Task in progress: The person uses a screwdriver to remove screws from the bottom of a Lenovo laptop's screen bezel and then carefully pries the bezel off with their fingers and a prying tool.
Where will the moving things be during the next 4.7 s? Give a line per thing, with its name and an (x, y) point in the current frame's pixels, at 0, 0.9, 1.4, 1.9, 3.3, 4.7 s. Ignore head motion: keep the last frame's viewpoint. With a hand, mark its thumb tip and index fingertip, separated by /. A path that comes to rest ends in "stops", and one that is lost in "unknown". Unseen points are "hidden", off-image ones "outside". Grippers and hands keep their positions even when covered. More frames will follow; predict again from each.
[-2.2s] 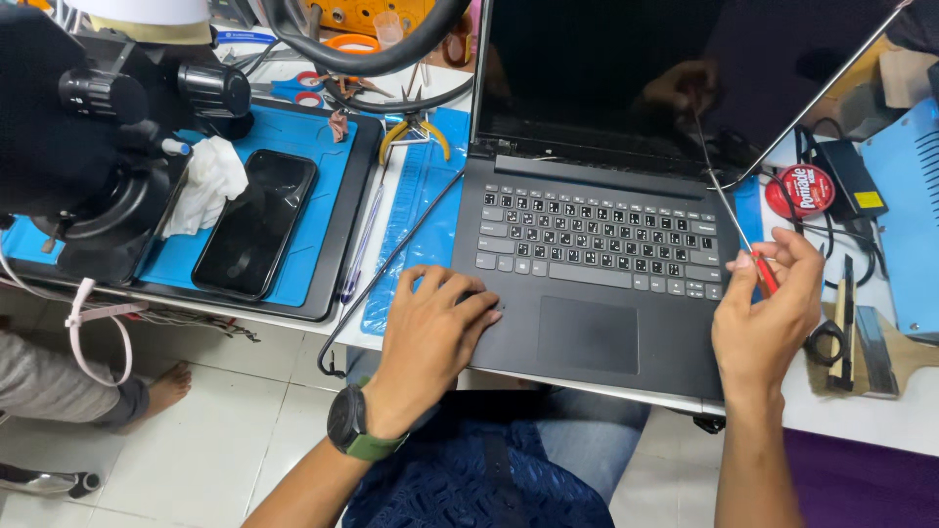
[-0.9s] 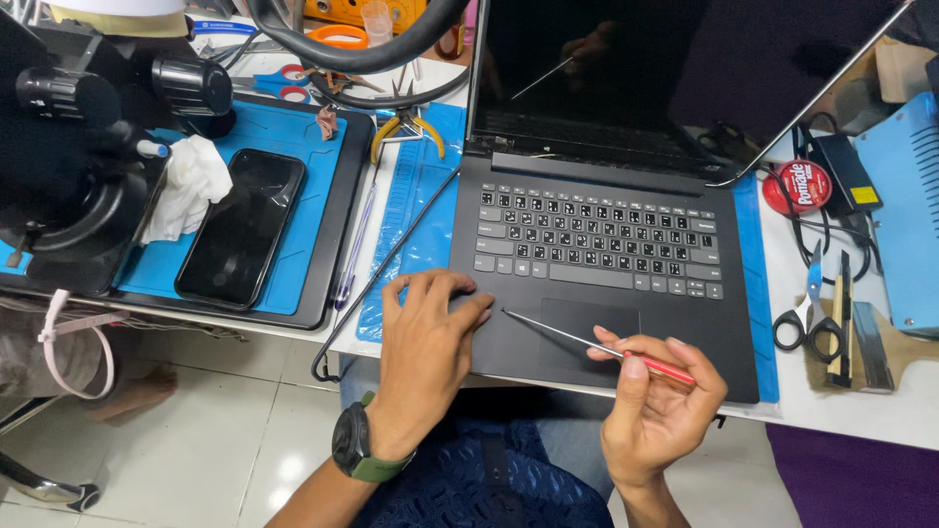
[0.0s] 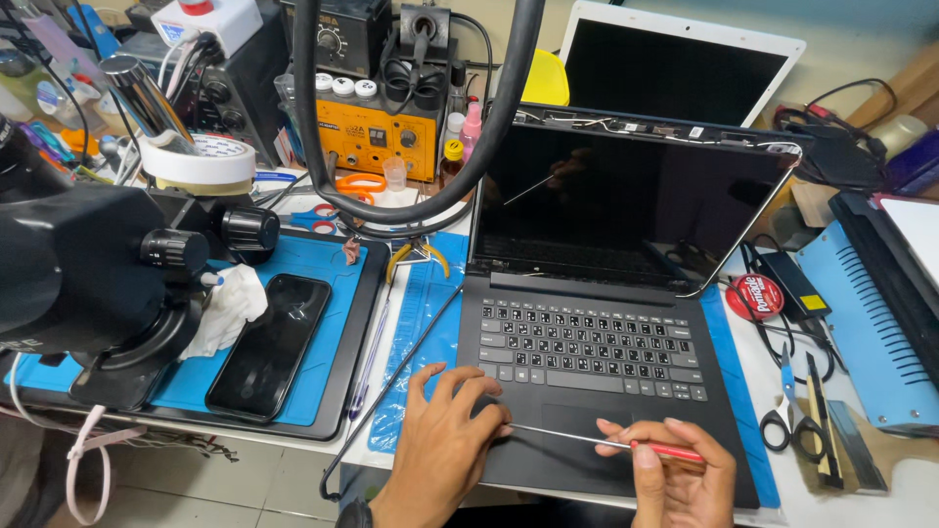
red-handled screwdriver: (616, 443) (621, 233) (578, 166) (566, 163) (529, 161) (520, 161)
left hand: (507, 426)/(502, 431) (483, 213)/(472, 188) (491, 114)/(488, 158) (491, 118)/(492, 160) (507, 130)/(525, 129) (491, 122)/(473, 169)
right hand: (648, 457)/(674, 431) (644, 253)/(680, 249) (595, 181)/(615, 175) (580, 179)/(595, 175) (573, 183)/(543, 156) (557, 188)/(521, 167)

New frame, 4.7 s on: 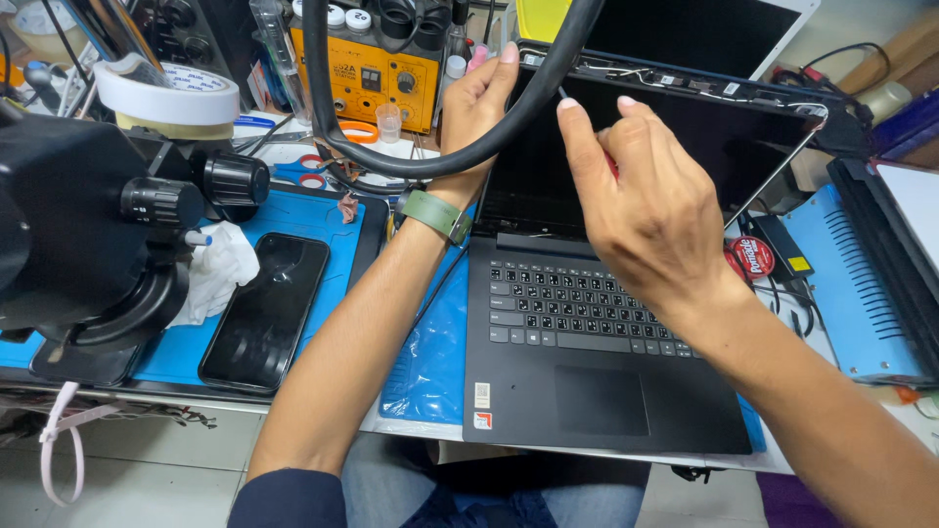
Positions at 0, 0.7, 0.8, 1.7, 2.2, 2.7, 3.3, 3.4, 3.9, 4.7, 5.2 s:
red-handled screwdriver: (569, 103) (566, 115) (564, 110) (559, 105) (560, 104) (569, 111) (899, 232) (909, 232) (808, 307) (637, 400) (650, 410)
left hand: (516, 59)/(490, 114) (519, 60)/(538, 99) (518, 58)/(510, 113) (520, 62)/(501, 113) (533, 67)/(543, 89) (534, 67)/(547, 64) (559, 76)/(546, 61) (541, 67)/(528, 77) (513, 125)/(485, 98) (534, 413)/(524, 392) (541, 405)/(528, 407)
right hand: (607, 135)/(571, 109) (589, 151)/(566, 133) (559, 158)/(575, 130) (548, 159)/(576, 100) (550, 155)/(579, 101) (592, 162)/(587, 125) (932, 268)/outside (936, 254)/outside (849, 325)/(899, 330) (669, 407)/(689, 381) (690, 417)/(713, 393)

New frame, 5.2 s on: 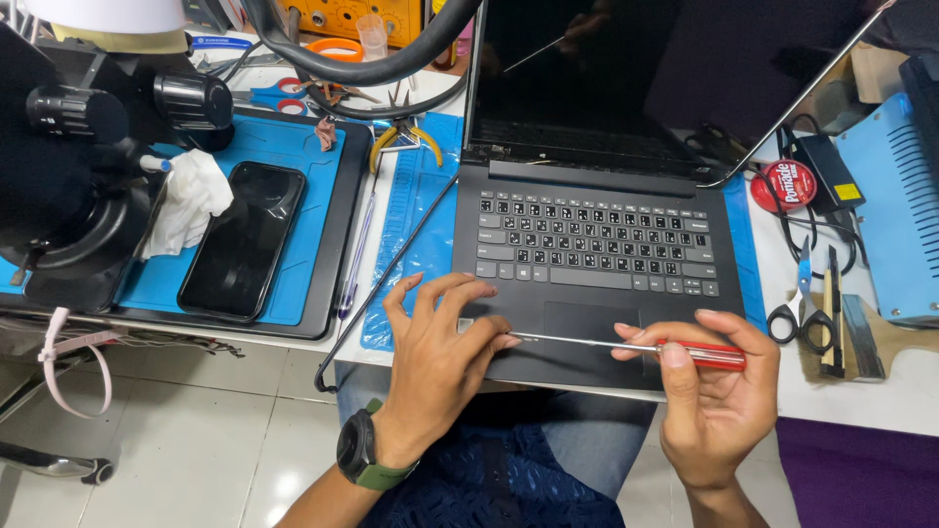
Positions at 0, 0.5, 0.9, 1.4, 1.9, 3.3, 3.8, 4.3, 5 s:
red-handled screwdriver: (634, 346) (647, 355) (645, 356) (619, 318) (522, 193) (550, 221) (552, 224) stops
left hand: (516, 338)/(503, 341) (512, 343)/(505, 346) (505, 345)/(503, 351) (494, 305)/(476, 279) (516, 209)/(515, 184) (466, 159)/(486, 156) (468, 153)/(487, 148) (469, 153)/(491, 149) (474, 156)/(496, 149)
right hand: (676, 354)/(706, 329) (692, 363)/(723, 339) (690, 359)/(712, 339) (663, 338)/(686, 315) (541, 247)/(532, 238) (565, 256)/(567, 254) (575, 262)/(583, 259) stops

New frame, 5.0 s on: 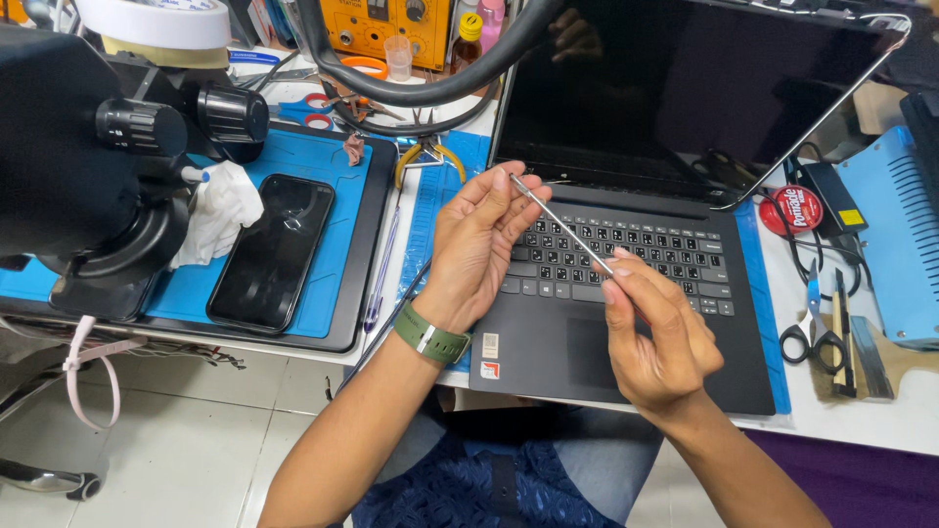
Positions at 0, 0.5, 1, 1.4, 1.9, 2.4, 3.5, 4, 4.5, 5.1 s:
red-handled screwdriver: (590, 252) (563, 224) (550, 218) (550, 218) (537, 214) (532, 222) (537, 223) (532, 209) (536, 225) (815, 307)
left hand: (502, 182)/(521, 175) (554, 248)/(545, 211) (550, 247)/(547, 206) (552, 248)/(548, 206) (484, 213)/(480, 171) (490, 189)/(514, 138) (519, 185)/(500, 139) (518, 184)/(497, 141) (518, 182)/(497, 147) (510, 179)/(493, 156)
right hand: (612, 288)/(616, 281) (566, 263)/(572, 255) (548, 248)/(555, 240) (550, 248)/(557, 243) (549, 258)/(543, 230) (537, 265)/(528, 243) (533, 257)/(534, 245) (520, 264)/(536, 229) (530, 253)/(513, 231) (809, 369)/(821, 336)

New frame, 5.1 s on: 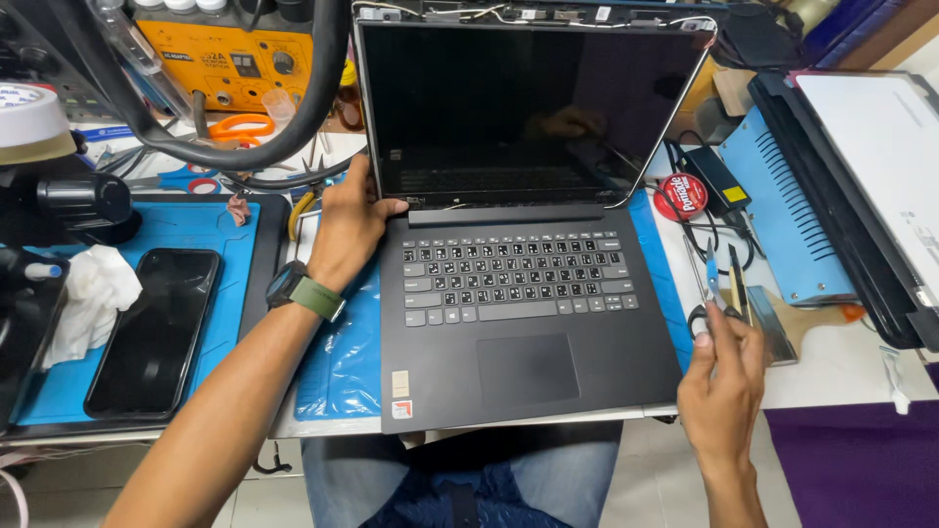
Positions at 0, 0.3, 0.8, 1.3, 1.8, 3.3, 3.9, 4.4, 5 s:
red-handled screwdriver: (700, 287) (683, 290) (675, 308) stops
white-backed LCD panel: (888, 169) (888, 169) (888, 169) (888, 169) (888, 169) (888, 169) (888, 169) (888, 169) (915, 176)
left hand: (403, 212)/(379, 193) (398, 237)/(364, 188) (393, 392)/(374, 362) (392, 374)/(386, 364) (394, 382)/(387, 371) (436, 446)/(378, 349) (432, 452)/(375, 350) (431, 451)/(375, 348) (745, 318)/(721, 291)
right hand: (708, 346)/(713, 313) (693, 346)/(691, 307) (682, 380)/(689, 358) (676, 394)/(681, 366) (667, 387)/(675, 365) (616, 275)/(620, 246) (611, 275)/(618, 244) (612, 273)/(618, 246) (929, 225)/outside

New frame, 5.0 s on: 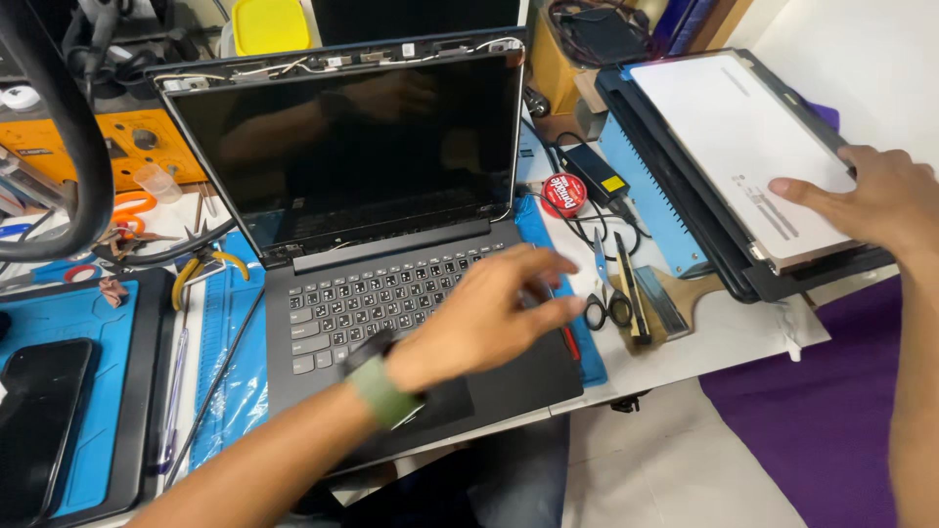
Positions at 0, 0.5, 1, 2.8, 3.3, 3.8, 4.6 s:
black screen bezel frame: (770, 282) (770, 282) (791, 254) (640, 349) (436, 432) (449, 411) (479, 394)
white-backed LCD panel: (748, 147) (748, 150) (762, 144) hidden (713, 163) stops
left hand: (582, 313)/(573, 288) (742, 212)/(687, 185) (732, 194)/(720, 175) (487, 402)/(492, 401) (361, 516)/(369, 506) (367, 507)/(373, 497) outside/(274, 483)
right hand: (773, 189)/(847, 159) (764, 192)/(828, 153) (792, 181)/(863, 158) unknown

